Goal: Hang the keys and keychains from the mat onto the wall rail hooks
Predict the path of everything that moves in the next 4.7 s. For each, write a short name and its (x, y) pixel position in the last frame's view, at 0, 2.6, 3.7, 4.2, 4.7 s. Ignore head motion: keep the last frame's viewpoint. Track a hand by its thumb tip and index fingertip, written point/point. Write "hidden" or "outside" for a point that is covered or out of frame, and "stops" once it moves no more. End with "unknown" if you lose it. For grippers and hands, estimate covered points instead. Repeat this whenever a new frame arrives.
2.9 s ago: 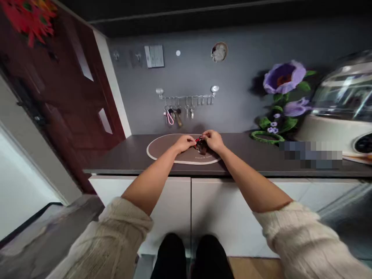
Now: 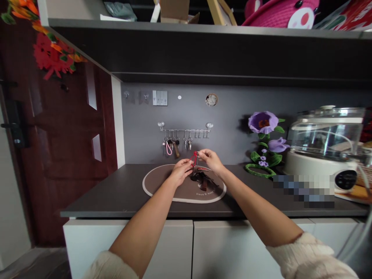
key with red strap: (195, 158) (195, 147) stops
left hand: (192, 161)/(190, 161) (195, 170)/(193, 170) (193, 170)/(192, 171) (192, 165)/(190, 166) (192, 164)/(191, 164)
right hand: (198, 152)/(198, 154) (198, 153)/(196, 151) (199, 168)/(196, 167) (195, 167)/(194, 167) (195, 165)/(194, 166)

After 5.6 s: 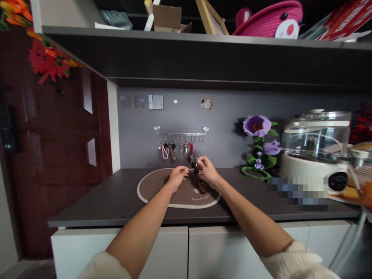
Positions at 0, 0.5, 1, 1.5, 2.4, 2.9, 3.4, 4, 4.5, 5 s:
keys with dark brown leather fob: (198, 177) (197, 159) (198, 153) (197, 153) (195, 154) stops
black-headed keys on ring: hidden (202, 181) (202, 181) (202, 181) (202, 181) (202, 181) (197, 179) (197, 178) (197, 177) (197, 170)
right hand: (197, 160)/(198, 162) (201, 146)/(202, 147) (200, 140)/(199, 140) (198, 140)/(197, 141) (198, 145)/(198, 145) (201, 153)/(199, 153) (199, 173)/(199, 175) (195, 175)/(196, 177) (195, 170)/(196, 173) (198, 162)/(199, 165)

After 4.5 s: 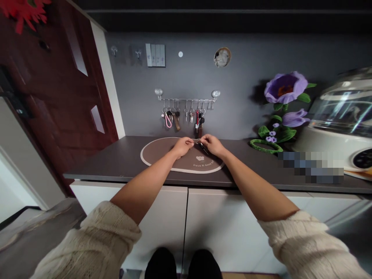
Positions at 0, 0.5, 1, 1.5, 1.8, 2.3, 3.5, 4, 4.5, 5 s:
black-headed keys on ring: (202, 146) (202, 138) (207, 133) (210, 121) (211, 116) (210, 115) (207, 117) stops
right hand: (201, 140)/(202, 142) (205, 131)/(205, 135) (210, 127)/(208, 132) (213, 116)/(212, 120) (214, 109)/(213, 112) (213, 107)/(213, 109) (211, 115)/(211, 117) (209, 128)/(208, 128) (202, 145)/(202, 144) (201, 144)/(201, 144)

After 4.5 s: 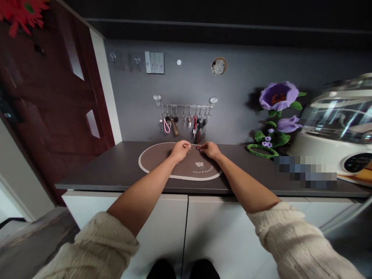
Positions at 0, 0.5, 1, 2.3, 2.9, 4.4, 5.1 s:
small red-headed key: (199, 148) (199, 148) (196, 145) (199, 141) (215, 120) (210, 121) (210, 121)
left hand: (190, 146)/(191, 146) (189, 147)/(191, 146) (190, 146)/(191, 145) (192, 145)/(191, 146) (192, 147)/(191, 148) (193, 145)/(190, 140) (178, 174)/(163, 139)
right hand: (200, 151)/(200, 149) (199, 149)/(199, 149) (197, 145)/(196, 145) (200, 137)/(201, 139) (216, 117)/(216, 117) (210, 134)/(210, 132) (205, 169)/(221, 142)

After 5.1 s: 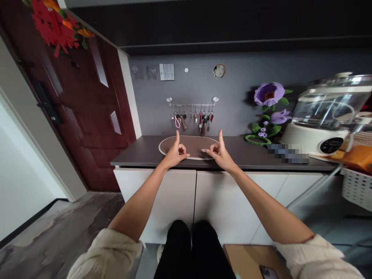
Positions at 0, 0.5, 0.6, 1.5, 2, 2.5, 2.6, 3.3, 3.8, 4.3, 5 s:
key with red strap: (201, 120) (201, 120) (201, 120) (203, 117) (207, 109) (204, 143) stops
keys with dark brown leather fob: (203, 126) (203, 126) (203, 126) (207, 118) (211, 109) (211, 145) (212, 146) (207, 145) stops
black-headed keys on ring: (208, 119) (208, 119) (208, 119) (209, 116) (214, 107) (215, 145) (217, 145) (213, 148) stops
small red-headed key: (212, 118) (212, 118) (212, 118) (213, 116) hidden hidden hidden (209, 140) stops
pink loop keychain: (177, 122) (177, 122) (177, 122) (179, 117) (176, 105) (177, 143) stops
keys with tan strap: (184, 122) (184, 122) (184, 122) (186, 120) (183, 109) (179, 139) (181, 141) (170, 144) stops
silver keys: (194, 118) (194, 118) (194, 118) (194, 118) (194, 118) (194, 118) (194, 118) (195, 117) (196, 109) (189, 142) (190, 144)
left hand: (190, 154)/(178, 132) (183, 138)/(173, 125) (181, 131)/(171, 122) (188, 115)/(179, 115) (185, 106)/(180, 105) (183, 140)/(181, 139) (179, 140)/(177, 140) (179, 138)/(175, 140) (177, 135)/(174, 139) (173, 134)/(172, 136) (175, 112)/(174, 127)
right hand: (208, 151)/(220, 132) (210, 134)/(214, 124) (210, 129)/(216, 122) (203, 116)/(211, 115) (207, 108)/(212, 105) (207, 140)/(210, 143) (208, 140)/(212, 143) (190, 121)/(198, 121) (196, 109)/(196, 112) (190, 141)/(195, 142) (209, 111)/(208, 126)

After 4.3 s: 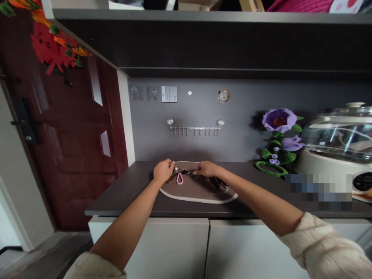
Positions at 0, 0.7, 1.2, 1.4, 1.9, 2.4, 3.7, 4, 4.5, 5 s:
pink loop keychain: (180, 177) (180, 177) (180, 177) (180, 177) (180, 177) (180, 177) (183, 172) (182, 170) (181, 168) (181, 154)
left hand: (174, 162)/(172, 165) (180, 140)/(178, 159) (174, 151)/(172, 168) (179, 149)/(173, 162) (174, 157)/(174, 158) (173, 162)/(174, 163) (177, 161)/(178, 163) (177, 159)/(178, 161) (177, 157)/(177, 159) (169, 156)/(171, 157)
right hand: (194, 172)/(201, 174) (221, 139)/(220, 158) (221, 150)/(221, 167) (209, 149)/(209, 164) (184, 160)/(183, 159) (182, 165)/(183, 167) (183, 158)/(182, 160) (183, 157)/(181, 157) (181, 158)/(181, 159) (183, 147)/(183, 149)

